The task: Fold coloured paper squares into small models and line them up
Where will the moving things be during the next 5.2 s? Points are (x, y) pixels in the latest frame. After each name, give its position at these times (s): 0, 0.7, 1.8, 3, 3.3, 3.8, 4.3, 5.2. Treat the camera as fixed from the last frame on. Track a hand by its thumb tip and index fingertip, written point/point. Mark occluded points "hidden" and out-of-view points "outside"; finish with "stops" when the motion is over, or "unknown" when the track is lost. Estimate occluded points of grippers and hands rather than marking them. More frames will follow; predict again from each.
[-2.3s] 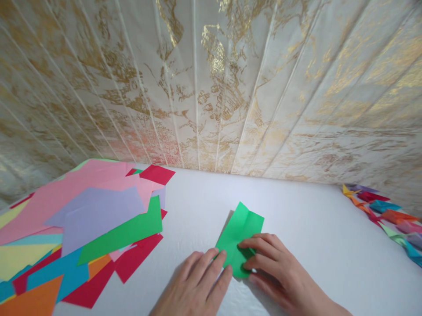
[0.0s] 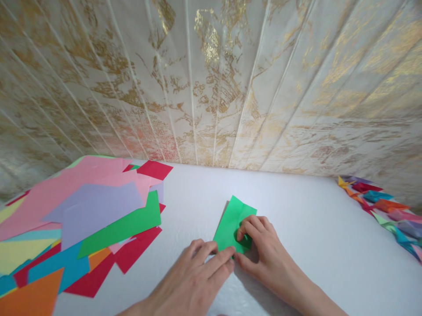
green folded paper: (233, 226) (228, 226) (226, 222) (227, 221) (226, 221) (227, 221) (227, 222) (223, 225)
left hand: (228, 309)/(232, 265) (229, 303)/(235, 264) (227, 247)/(220, 245) (229, 244)/(224, 241) (229, 243)/(223, 241) (228, 242)/(223, 241) (214, 237)/(223, 241) (221, 247)/(218, 248)
right hand: (242, 249)/(240, 246) (253, 241)/(246, 240) (252, 259)/(237, 265) (247, 269)/(229, 261) (242, 269)/(227, 262) (238, 273)/(226, 257) (230, 265)/(219, 253) (242, 250)/(229, 243)

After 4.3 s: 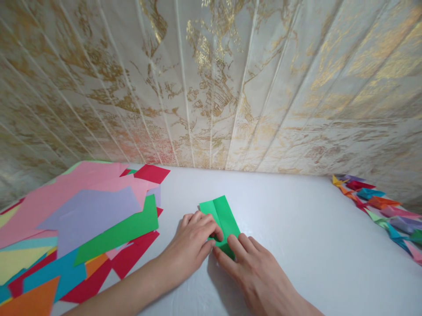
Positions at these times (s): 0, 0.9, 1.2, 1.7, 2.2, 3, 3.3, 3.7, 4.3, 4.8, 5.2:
green folded paper: (223, 224) (220, 227) (220, 226) (221, 226) (220, 224) (219, 221) (220, 222) (215, 214) (227, 221) (227, 221) (227, 217)
left hand: (210, 240)/(219, 243) (218, 249)/(215, 250) (217, 247)/(214, 253) (217, 252)/(215, 251) (215, 242)/(212, 253) (209, 237)/(209, 237) (203, 239)/(210, 235) (215, 235)/(224, 235) (221, 241)/(223, 244) (224, 244)/(224, 248) (225, 239)/(224, 243)
right hand: (227, 267)/(216, 255) (238, 252)/(226, 245) (234, 248)/(225, 245) (234, 250)/(225, 247) (233, 251)/(227, 245) (226, 237)/(230, 234) (246, 237)/(231, 223) (224, 236)/(223, 243) (251, 245)/(236, 241) (235, 238)/(239, 244) (236, 237)/(238, 243)

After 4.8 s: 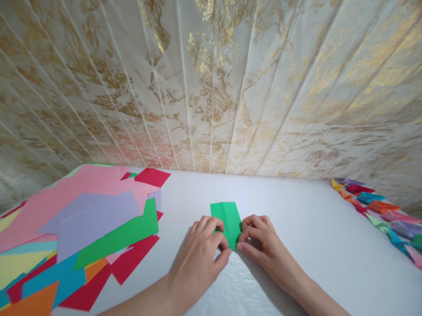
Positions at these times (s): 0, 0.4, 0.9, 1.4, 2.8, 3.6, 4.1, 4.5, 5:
green folded paper: (228, 225) (228, 221) (228, 223) (229, 222) (229, 226) (256, 261) (229, 233) stops
left hand: (224, 248)/(225, 253) (225, 243)/(225, 247) (228, 244)/(227, 250) (225, 242)/(226, 245) (226, 251)/(230, 247) (246, 261)/(247, 266) (209, 252)/(212, 241) (225, 261)/(223, 250) (220, 255)/(221, 259)
right hand: (235, 243)/(239, 248) (237, 242)/(239, 248) (236, 244)/(238, 249) (237, 244)/(239, 248) (257, 251)/(240, 240) (259, 252)/(254, 252) (230, 270)/(221, 260) (231, 266)/(225, 255) (234, 254)/(229, 260)

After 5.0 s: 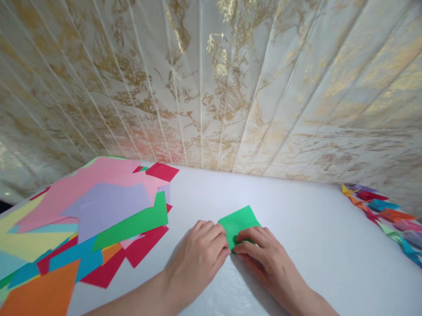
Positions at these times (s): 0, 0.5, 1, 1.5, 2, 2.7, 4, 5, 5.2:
green folded paper: (238, 228) (237, 223) (243, 239) (240, 237) (241, 237) (239, 238) (243, 239) (226, 238) (226, 238)
left hand: (226, 249)/(228, 253) (223, 257)/(236, 252) (228, 274)/(243, 269) (227, 270)/(242, 270) (229, 272)/(242, 271) (222, 277)/(237, 276) (226, 276)/(240, 273) (236, 289)/(242, 268) (235, 289)/(242, 269)
right hand: (240, 249)/(235, 255) (245, 244)/(237, 243) (247, 263)/(245, 271) (243, 250)/(247, 256) (245, 253)/(250, 258) (242, 256)/(244, 264) (245, 255)/(249, 249) (263, 243)/(258, 243) (247, 254)/(246, 258)

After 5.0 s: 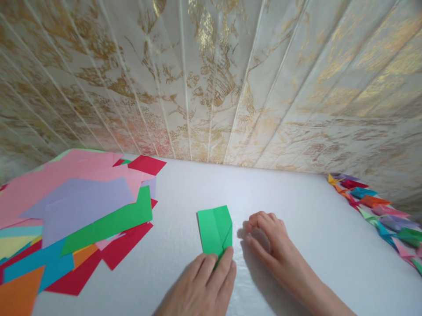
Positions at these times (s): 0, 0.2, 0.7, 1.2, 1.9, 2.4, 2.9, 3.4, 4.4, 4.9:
green folded paper: (216, 232) (216, 231) (206, 235) (204, 237) (213, 239) (215, 241) (215, 241) (216, 241) (213, 234) (215, 234)
left hand: (225, 283)/(232, 260) (224, 283)/(232, 262) (229, 308)/(232, 262) (223, 269)/(223, 272) (217, 251)/(217, 258) (216, 250)/(215, 252) (211, 247)/(214, 252) (212, 247)/(214, 250) unknown
right hand: (252, 234)/(247, 235) (237, 247)/(235, 251) (242, 253)/(234, 249) (238, 273)/(227, 272) (235, 257)/(236, 262) (235, 256)/(228, 256) (236, 257)/(225, 261) (244, 263)/(228, 271) (238, 273)/(228, 280) (238, 274)/(232, 284)

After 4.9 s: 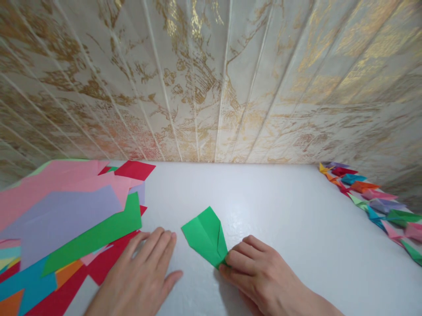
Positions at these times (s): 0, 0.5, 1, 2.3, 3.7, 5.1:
green folded paper: (207, 236) (212, 233) (212, 235) (215, 236) (214, 236) (215, 232)
left hand: (184, 269)/(184, 244) (226, 300)/(219, 256) (236, 313)/(220, 257) (224, 278)/(218, 260) (205, 258)/(211, 263) (204, 248)/(208, 245)
right hand: (230, 276)/(225, 286) (231, 278)/(222, 287) (231, 292)/(222, 296) (247, 261)/(220, 257) (232, 252)/(224, 263) (231, 247)/(225, 239)

